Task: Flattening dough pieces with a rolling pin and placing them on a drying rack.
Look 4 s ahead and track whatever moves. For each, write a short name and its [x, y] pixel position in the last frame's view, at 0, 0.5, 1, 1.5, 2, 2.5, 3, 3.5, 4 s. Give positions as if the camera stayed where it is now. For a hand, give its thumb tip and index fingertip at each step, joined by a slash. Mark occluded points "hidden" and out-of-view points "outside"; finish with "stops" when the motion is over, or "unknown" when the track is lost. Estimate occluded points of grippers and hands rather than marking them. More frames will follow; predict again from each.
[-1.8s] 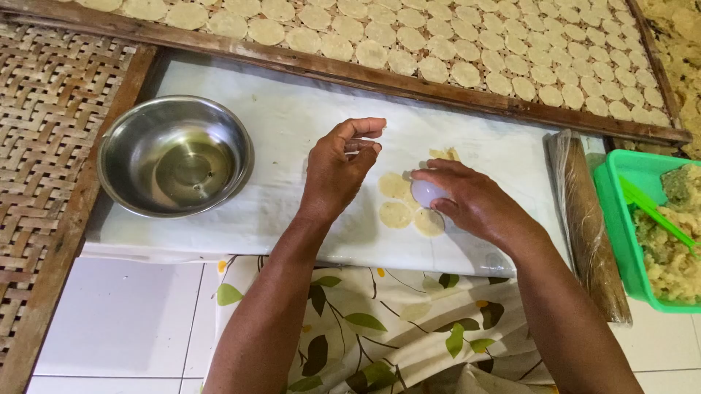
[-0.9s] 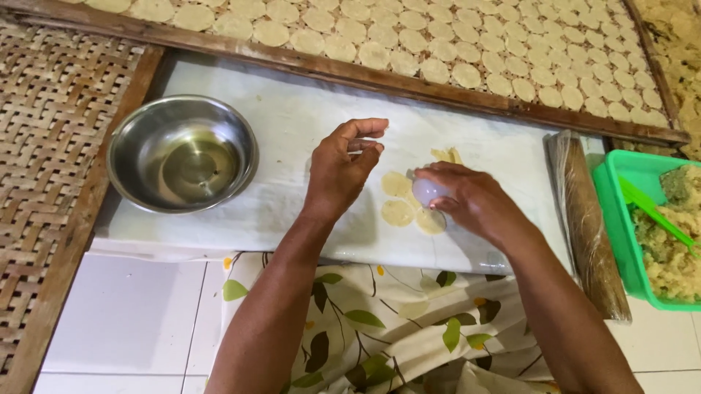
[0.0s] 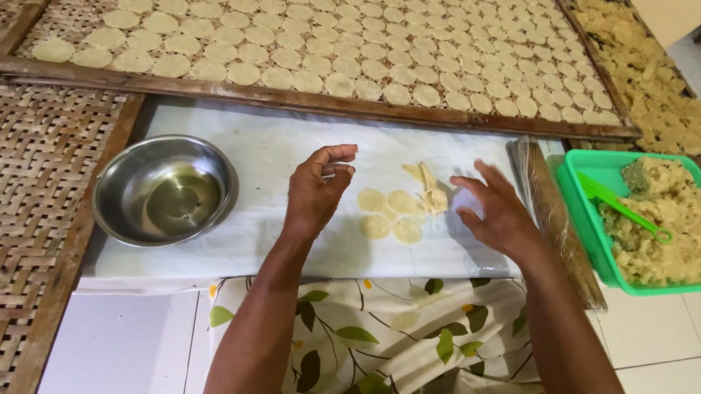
translucent plastic cup cutter: [468, 202] hidden hidden hidden [483, 211] stops
right hand: [458, 213]/[454, 180] [420, 220]/[425, 209] [439, 213]/[437, 207] [462, 196]/[459, 189] [429, 218]/[403, 211] [415, 228]/[389, 216] [410, 229]/[387, 211] [417, 227]/[405, 218] [397, 223]/[402, 216]

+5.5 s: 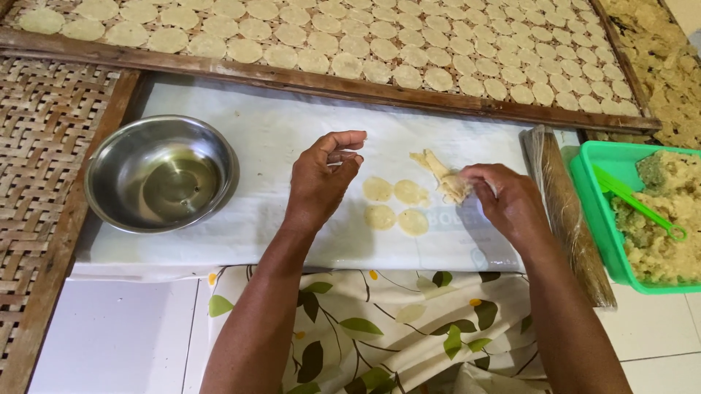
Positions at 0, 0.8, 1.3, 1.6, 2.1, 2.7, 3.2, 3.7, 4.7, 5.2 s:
translucent plastic cup cutter: hidden [426, 187] [407, 192] [406, 190] [416, 192] stops
left hand: [358, 159]/[361, 136] [359, 160]/[361, 135] [358, 160]/[361, 136] [359, 162]/[364, 138] [405, 183]/[417, 153] [413, 189]/[416, 171] [415, 190]/[419, 172] [407, 188]/[414, 171] [388, 183]/[403, 177] [406, 176]/[393, 176]
right hand: [473, 184]/[465, 170] [429, 202]/[410, 167] [415, 206]/[389, 173] [414, 205]/[391, 168] [472, 182]/[463, 167] [415, 207]/[421, 190] [418, 207]/[424, 203] [455, 188]/[455, 179] [489, 200]/[469, 192] [423, 202]/[425, 161]

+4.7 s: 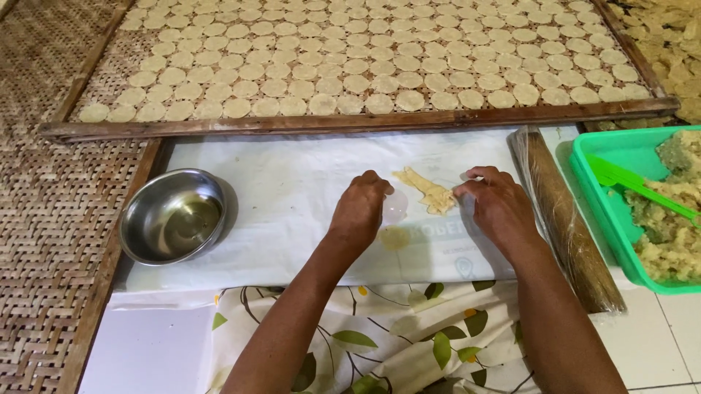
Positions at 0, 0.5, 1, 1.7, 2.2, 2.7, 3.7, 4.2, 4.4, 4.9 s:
translucent plastic cup cutter: [393, 205] [393, 205] [458, 172] [464, 186] stops
round dough disc: [394, 236] [394, 236] [394, 236] [394, 236] [394, 236] [394, 236] [394, 236] [394, 236] [394, 236] [384, 223]
left hand: [374, 200]/[387, 192] [382, 191]/[370, 193] [330, 191]/[337, 188] [309, 204]/[319, 193] [315, 206]/[321, 193] stops
right hand: [481, 200]/[459, 195] [403, 212]/[400, 175] [449, 181]/[454, 143] [423, 212]/[421, 202] [429, 200]/[408, 192] [437, 187]/[442, 183] [450, 186]/[453, 181] [446, 183]/[451, 183] [418, 203]/[408, 207] [381, 240]/[394, 230]

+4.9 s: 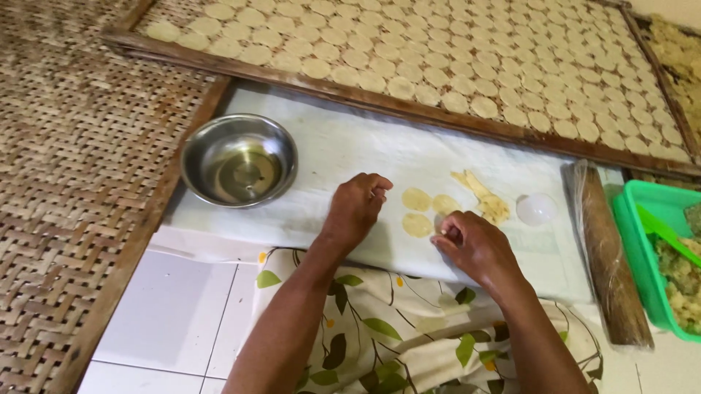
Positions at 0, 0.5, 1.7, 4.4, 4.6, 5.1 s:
round dough disc: [442, 228] [460, 227] [428, 221] hidden hidden [219, 53]
left hand: [380, 195]/[386, 186] [374, 195]/[381, 186] [391, 182]/[420, 189] [437, 248]/[437, 246] [434, 235]/[433, 234] [406, 217]/[407, 216]
right hand: [431, 244]/[445, 237] [467, 233]/[466, 222] [449, 220]/[446, 203] [285, 49]/[286, 43] [392, 89]/[396, 88] [548, 208]/[543, 190]

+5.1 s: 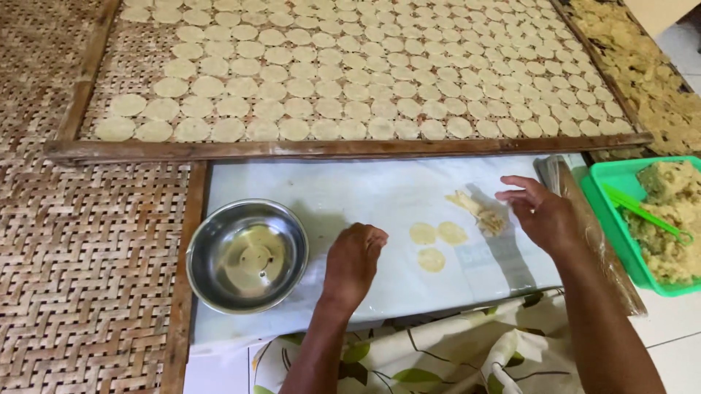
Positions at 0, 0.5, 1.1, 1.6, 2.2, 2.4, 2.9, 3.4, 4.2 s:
round dough disc: [430, 259] [430, 259] [427, 260] [436, 255] [432, 257] [426, 249] [423, 249] [428, 248] [213, 88]
left hand: [381, 242]/[383, 240] [370, 235]/[376, 230] [372, 239]/[375, 230] [380, 241]/[387, 236] [404, 236]/[412, 226] [391, 230]/[409, 221] [391, 229]/[409, 220] [388, 231]/[410, 226] unknown
right hand: [513, 198]/[505, 181] [464, 241]/[463, 236] [426, 263]/[426, 253] [451, 245]/[442, 241] [459, 247]/[448, 237] [460, 246]/[447, 234] [449, 234]/[436, 220] [452, 234]/[442, 216] [217, 75]/[214, 62]

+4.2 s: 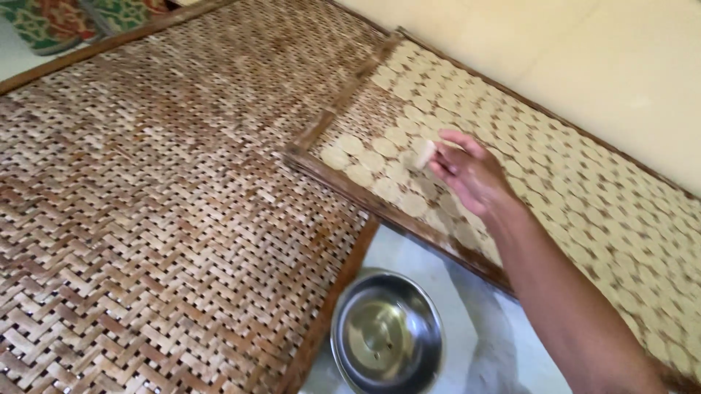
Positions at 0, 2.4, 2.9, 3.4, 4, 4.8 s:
round dough disc: [425, 154] [358, 126] stops
right hand: [444, 149]/[441, 136] [381, 121]/[374, 101] [395, 125]/[368, 108] [477, 197]/[489, 199] outside outside/[549, 389]

